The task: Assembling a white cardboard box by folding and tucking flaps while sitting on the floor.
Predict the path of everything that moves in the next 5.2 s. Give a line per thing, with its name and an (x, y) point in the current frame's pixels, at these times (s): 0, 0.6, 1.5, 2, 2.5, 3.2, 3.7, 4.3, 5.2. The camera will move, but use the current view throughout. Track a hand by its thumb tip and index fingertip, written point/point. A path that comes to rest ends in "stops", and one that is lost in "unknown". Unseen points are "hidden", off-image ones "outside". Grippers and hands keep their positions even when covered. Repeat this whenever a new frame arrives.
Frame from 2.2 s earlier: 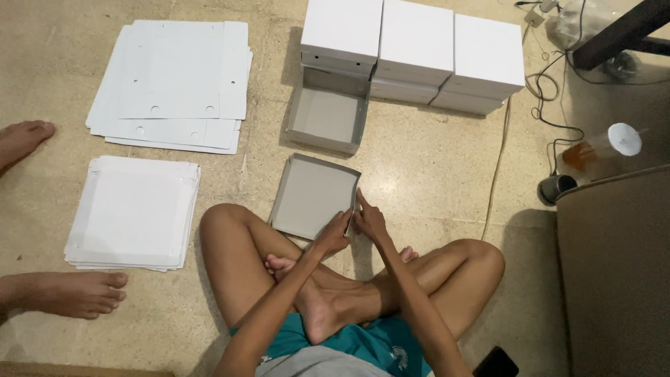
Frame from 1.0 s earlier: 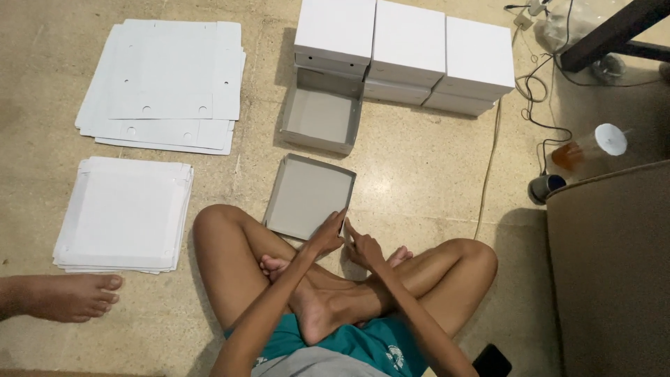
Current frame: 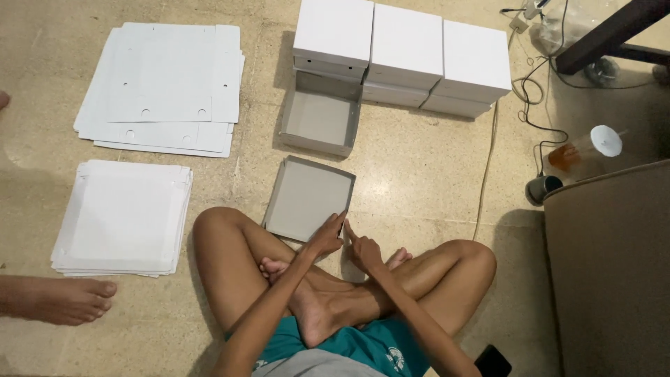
shallow cardboard box lid with gray interior: (309, 200) (310, 199) (311, 201) (308, 202) (310, 201) (307, 202) (319, 198) (351, 225) (320, 209)
left hand: (341, 239)/(346, 207) (344, 240)/(346, 210) (343, 236)/(348, 213) (344, 236)/(347, 212) (333, 240)/(347, 213) (340, 237)/(343, 213) (341, 244)/(350, 219) (337, 247)/(339, 232) (352, 253)/(354, 246)
right hand: (355, 243)/(345, 221) (356, 221)/(354, 194) (348, 247)/(350, 223) (351, 238)/(348, 215) (340, 276)/(338, 250) (349, 228)/(354, 197) (346, 276)/(334, 272) (391, 229)/(397, 226) (353, 244)/(356, 239)

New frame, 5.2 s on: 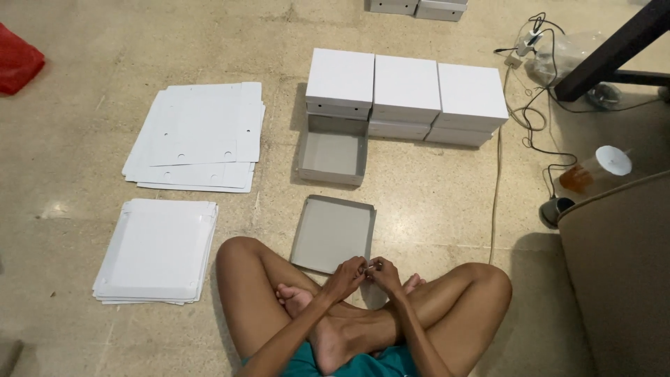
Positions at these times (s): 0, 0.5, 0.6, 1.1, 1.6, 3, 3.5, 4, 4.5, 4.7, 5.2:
shallow cardboard box lid with gray interior: (333, 236) (331, 236) (330, 235) (330, 237) (333, 237) (367, 247) (360, 240) (348, 238) (342, 238) (344, 237) (350, 236)
left hand: (363, 275)/(365, 268) (366, 269)/(365, 266) (365, 270)/(365, 265) (366, 272)/(364, 268) (368, 280)/(364, 272) (349, 272)/(340, 282) (343, 274)/(341, 276) (348, 275)/(353, 272) (353, 280)/(359, 270) (351, 276)/(356, 274) (348, 277)/(353, 277)
right hand: (366, 270)/(369, 266) (367, 268)/(370, 262) (366, 269)/(370, 262) (368, 269)/(369, 266) (367, 270)/(367, 271) (352, 283)/(349, 282) (361, 275)/(358, 274) (370, 279)/(365, 274) (362, 279)/(360, 278) (362, 283)/(359, 279) (358, 286)/(356, 283)

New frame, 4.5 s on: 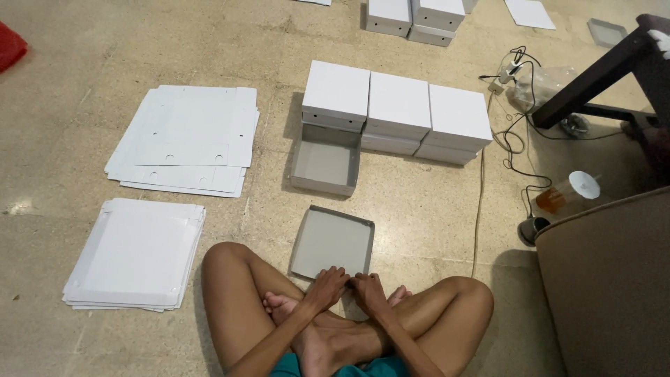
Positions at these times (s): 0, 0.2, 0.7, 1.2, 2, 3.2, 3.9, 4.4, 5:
shallow cardboard box lid with gray interior: (333, 245) (335, 245) (341, 244) (360, 248) (362, 251) (366, 248) (365, 248) (366, 248) (354, 240)
left hand: (342, 288)/(348, 278) (341, 284)/(345, 282) (337, 285)/(342, 284) (334, 282)/(334, 275) (338, 286)/(330, 273) stops
right hand: (352, 287)/(349, 286) (351, 290)/(348, 287) (347, 294)/(346, 291) (341, 290)/(338, 282) (339, 292)/(339, 287) (340, 285)/(340, 277) stops

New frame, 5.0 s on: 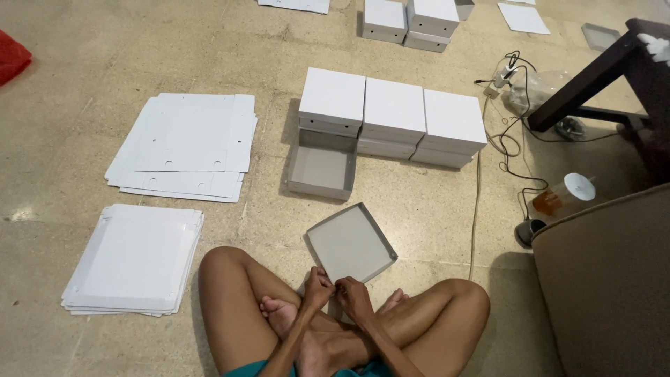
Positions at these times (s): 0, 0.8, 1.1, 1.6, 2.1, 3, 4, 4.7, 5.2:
shallow cardboard box lid with gray interior: (352, 246) (355, 256) (352, 257) (348, 261) (334, 259) (330, 256) (323, 254) (321, 254) (328, 256)
left hand: (333, 289)/(326, 275) (327, 287)/(321, 270) (315, 284)/(316, 261) (330, 288)/(331, 294) (341, 294)/(346, 290) (330, 290)/(336, 284) (349, 295)/(352, 291) (350, 297)/(351, 292) (320, 265)/(307, 247)
right hand: (339, 295)/(336, 288) (332, 301)/(331, 285) (346, 295)/(341, 291) (355, 296)/(348, 294) (350, 298)/(346, 293) (353, 297)/(356, 274) (358, 290)/(357, 281) (354, 293)/(355, 283) (365, 279)/(369, 272)

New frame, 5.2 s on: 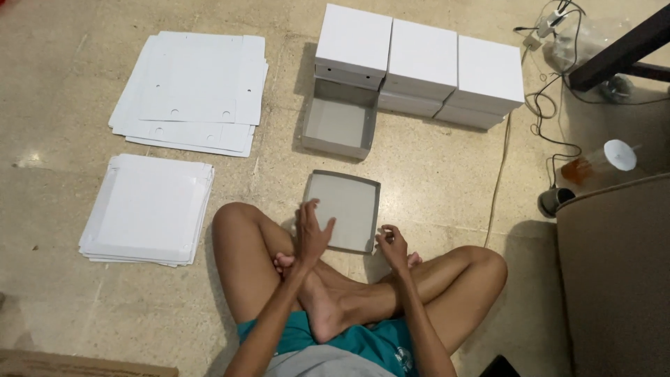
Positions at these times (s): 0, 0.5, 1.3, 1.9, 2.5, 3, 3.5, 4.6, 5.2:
shallow cardboard box lid with gray interior: (341, 212) (344, 214) (351, 217) (348, 218) (357, 226) (351, 222) (352, 227) (348, 219) (344, 217)
left hand: (333, 220)/(320, 202) (314, 210)/(314, 203) (311, 200)/(309, 214) (318, 212)/(317, 207) (322, 208)/(314, 206) (321, 208)/(310, 204) (323, 215)/(323, 210) (319, 214)/(310, 201) (325, 212)/(308, 200)
right hand: (378, 236)/(382, 229) (378, 231)/(379, 218) (393, 223)/(410, 221) (379, 226)/(382, 218) (395, 220)/(413, 217) (390, 220)/(402, 207) (378, 224)/(391, 216) (370, 225)/(385, 212) (376, 225)/(394, 217)

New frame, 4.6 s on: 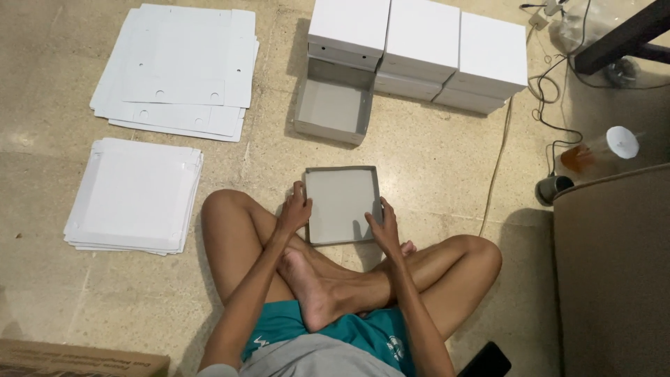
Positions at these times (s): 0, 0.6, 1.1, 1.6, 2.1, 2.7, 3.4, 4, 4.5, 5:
left hand: (313, 200)/(304, 187) (320, 199)/(302, 186) (306, 205)/(295, 182) (318, 198)/(302, 190) (310, 203)/(300, 188) (318, 207)/(310, 194) (314, 196)/(311, 202) (309, 203)/(295, 182) (320, 205)/(310, 198) (310, 194)/(298, 196)
right hand: (366, 212)/(381, 199) (372, 212)/(390, 203) (367, 220)/(385, 203) (372, 214)/(390, 204) (372, 217)/(393, 199) (366, 214)/(376, 205) (384, 212)/(404, 203) (377, 214)/(391, 200) (377, 210)/(384, 208) (386, 211)/(403, 201)

